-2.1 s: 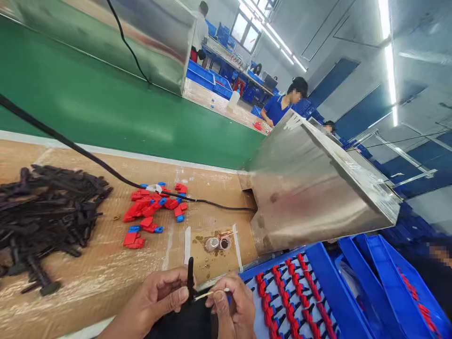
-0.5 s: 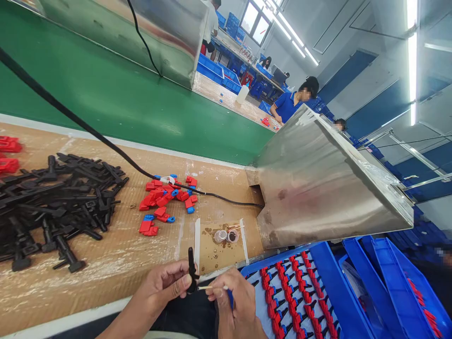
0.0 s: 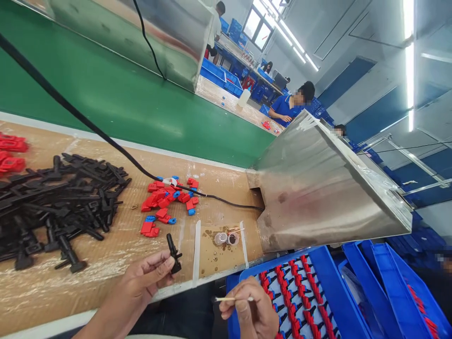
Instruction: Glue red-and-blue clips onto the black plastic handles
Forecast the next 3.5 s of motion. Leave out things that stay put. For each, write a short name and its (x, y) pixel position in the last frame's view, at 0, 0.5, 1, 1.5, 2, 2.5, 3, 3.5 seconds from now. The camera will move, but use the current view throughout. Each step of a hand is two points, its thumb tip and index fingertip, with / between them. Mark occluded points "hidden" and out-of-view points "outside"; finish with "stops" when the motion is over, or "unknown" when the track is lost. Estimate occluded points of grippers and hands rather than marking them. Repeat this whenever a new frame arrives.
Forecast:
black plastic handle: (174, 254) (177, 259) (174, 263) (174, 263) (169, 262) (164, 264) (125, 301) (152, 300)
thin glue swab: (233, 299) (236, 282) (231, 281) (243, 242) (238, 242) stops
left hand: (177, 259)/(174, 261) (172, 266)/(171, 258) (170, 269)/(165, 263) (173, 268)/(165, 262) (171, 266)/(158, 268) (171, 269)/(153, 270) (119, 307)/(118, 311) (148, 310)/(154, 310)
right hand: (241, 299)/(232, 299) (241, 281)/(233, 286) (237, 280)/(228, 283) (245, 243)/(240, 244) (239, 245)/(243, 232) (251, 257)/(257, 244) (239, 265)/(244, 252) (240, 265)/(244, 253)

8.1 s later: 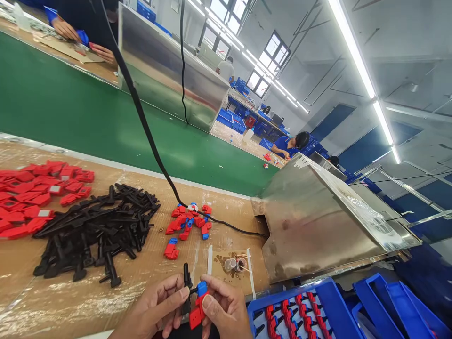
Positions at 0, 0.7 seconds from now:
red-and-blue clip: (198, 305) (189, 308)
right hand: (204, 302)/(192, 280) (191, 312)/(191, 281)

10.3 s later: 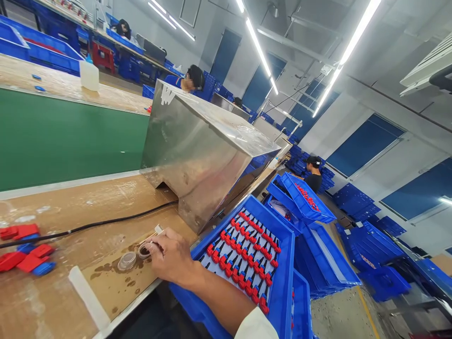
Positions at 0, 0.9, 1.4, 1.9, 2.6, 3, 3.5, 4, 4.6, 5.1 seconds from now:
thin glue swab: (153, 247) (164, 233) (168, 237) (138, 275) (135, 281) (130, 286) (124, 291) (129, 294) (114, 302) (105, 318)
black plastic handle: hidden hidden hidden hidden (87, 294) (73, 301) (89, 306) (90, 307) (94, 313) (91, 309)
right hand: (143, 247)/(138, 248) (164, 225)/(164, 231) (170, 226)/(173, 227) (151, 267)/(142, 277) (150, 273)/(140, 288) (150, 282)/(136, 290) (141, 284)/(131, 294) (141, 286)/(137, 297) (130, 288)/(126, 300) (121, 311)/(108, 326)

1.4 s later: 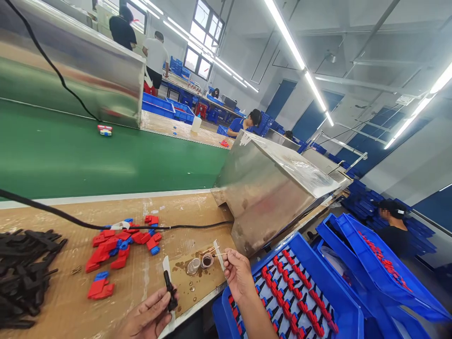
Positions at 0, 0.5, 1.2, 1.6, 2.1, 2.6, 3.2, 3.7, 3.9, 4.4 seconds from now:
thin glue swab: (221, 261) (200, 292) (193, 296) (190, 300) (187, 303) (188, 307) (179, 309) (172, 322) (165, 327) (176, 314)
black plastic handle: hidden hidden (170, 292) (165, 294) (169, 304) (168, 305) (167, 313) (166, 308) (166, 305) (162, 313)
right hand: (226, 251)/(225, 252) (213, 290)/(201, 296) (208, 295)/(198, 307) (206, 304)/(196, 306) (202, 303)/(193, 309) (200, 305)/(195, 315) (196, 303)/(190, 314) (187, 324)/(177, 334) (181, 335)/outside (191, 310)/(185, 320)

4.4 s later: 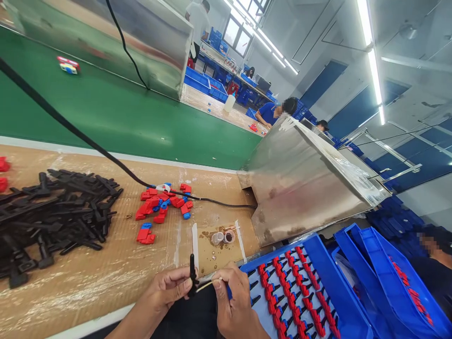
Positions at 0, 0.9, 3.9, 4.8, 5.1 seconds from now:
thin glue swab: (208, 283) (241, 241) (230, 238) stops
black plastic handle: (192, 275) (186, 271) (115, 264) (123, 261) (123, 263)
red-and-blue clip: (145, 234) (145, 234) (172, 255) (160, 258) (176, 250)
left hand: (196, 280)/(201, 281) (188, 278)/(192, 270) (113, 269)/(125, 257) (125, 266)/(132, 256) (124, 267)/(132, 257)
right hand: (219, 283)/(211, 289) (249, 242)/(242, 241) (170, 250)/(168, 247) (155, 282)/(158, 251) (164, 264)/(166, 249)

